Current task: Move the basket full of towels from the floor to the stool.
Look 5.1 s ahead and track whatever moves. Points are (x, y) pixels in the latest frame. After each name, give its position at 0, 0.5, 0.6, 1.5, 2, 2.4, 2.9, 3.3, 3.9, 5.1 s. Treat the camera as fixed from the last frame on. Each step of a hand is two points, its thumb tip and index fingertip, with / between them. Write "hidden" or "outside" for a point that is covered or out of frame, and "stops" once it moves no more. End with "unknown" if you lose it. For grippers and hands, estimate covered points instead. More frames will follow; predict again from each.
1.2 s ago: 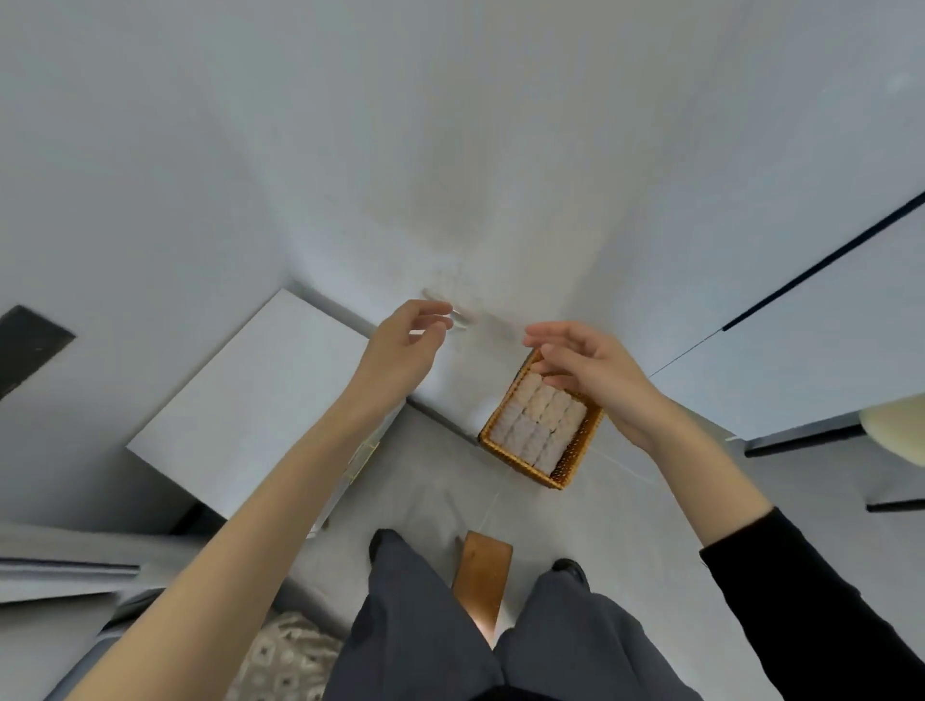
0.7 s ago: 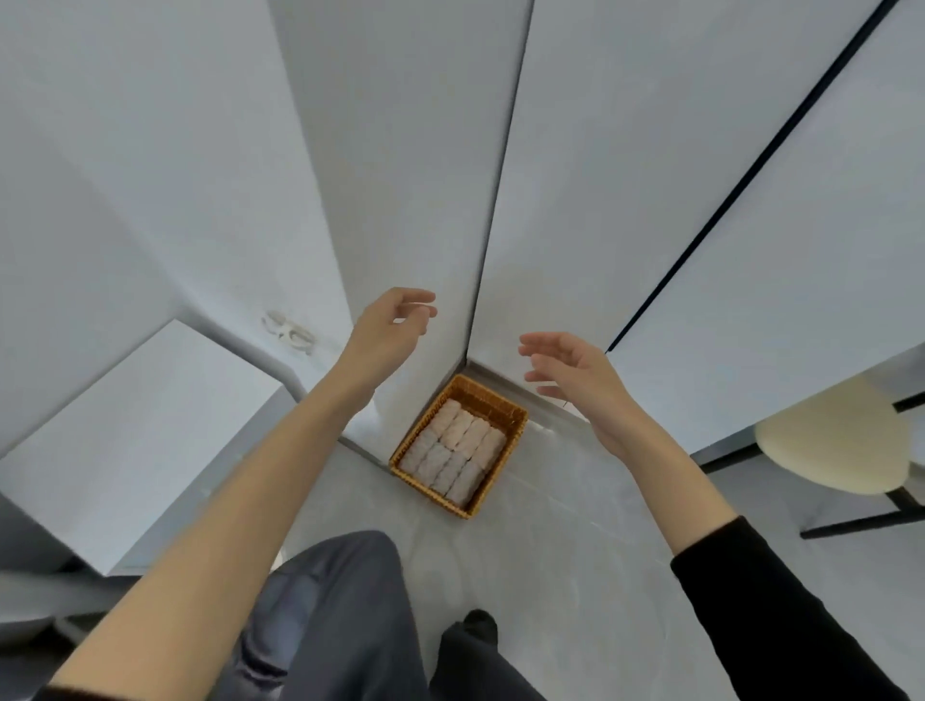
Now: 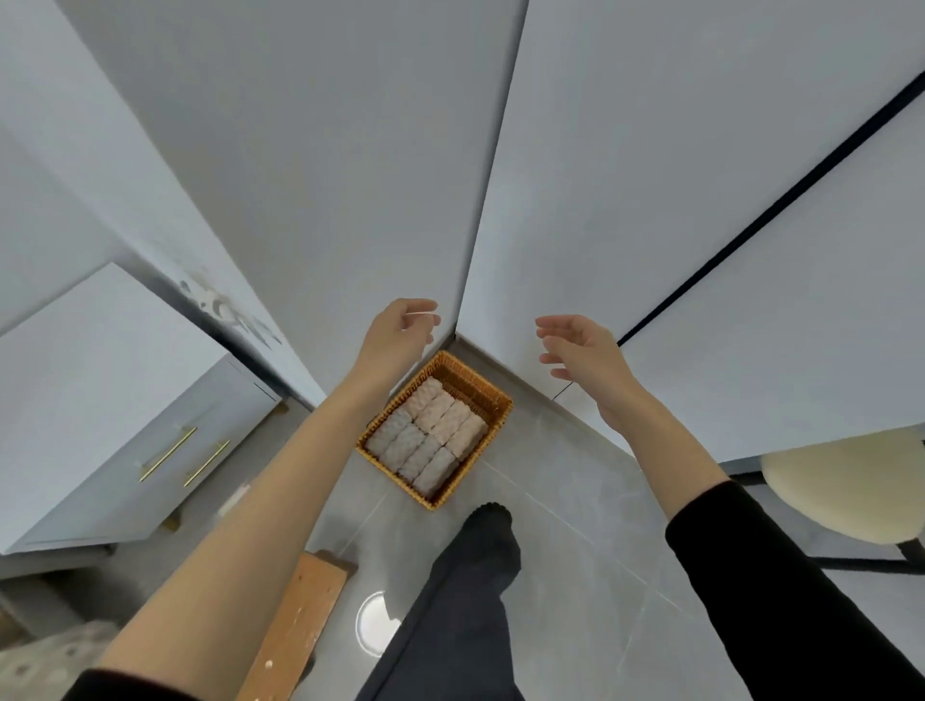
wicker basket of rolled towels: (435, 429) (435, 429) (435, 429) (434, 429) (439, 423) (451, 397) (484, 385) (556, 442) (746, 570) outside
left hand: (425, 314)/(436, 299) (389, 395)/(381, 392) (391, 408)/(377, 407) (405, 461)/(375, 459) (400, 472)/(371, 458) (401, 458)/(365, 441) (411, 459)/(366, 434) (462, 512)/(423, 471) (665, 650)/(632, 585) outside/(885, 537)
right hand: (551, 337)/(538, 320) (511, 335)/(504, 323) (504, 339)/(497, 328) (466, 380)/(461, 365) (479, 368)/(469, 352) (507, 331)/(490, 312) (567, 303)/(549, 280) (686, 363)/(671, 325) outside outside

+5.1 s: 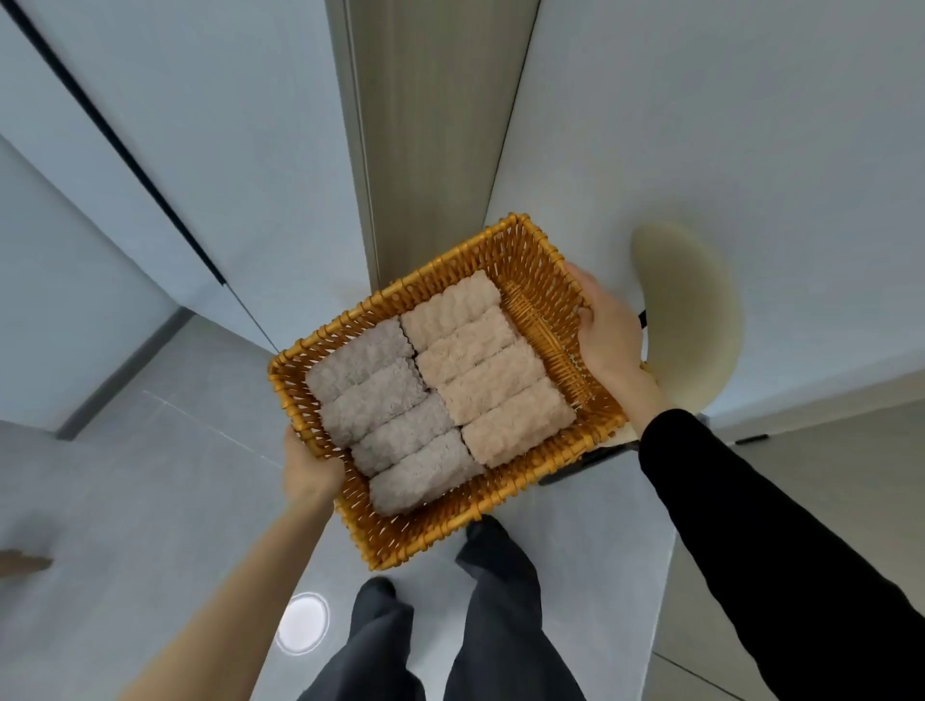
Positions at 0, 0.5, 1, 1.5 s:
wicker basket of rolled towels: (449, 390) (518, 338) (515, 318) (511, 319)
left hand: (343, 456)/(307, 419) (447, 404)/(410, 396) (464, 390)/(435, 381) (472, 381)/(449, 378)
right hand: (591, 301)/(569, 262) (595, 254)/(568, 224) (573, 246)/(546, 220) (562, 258)/(542, 228)

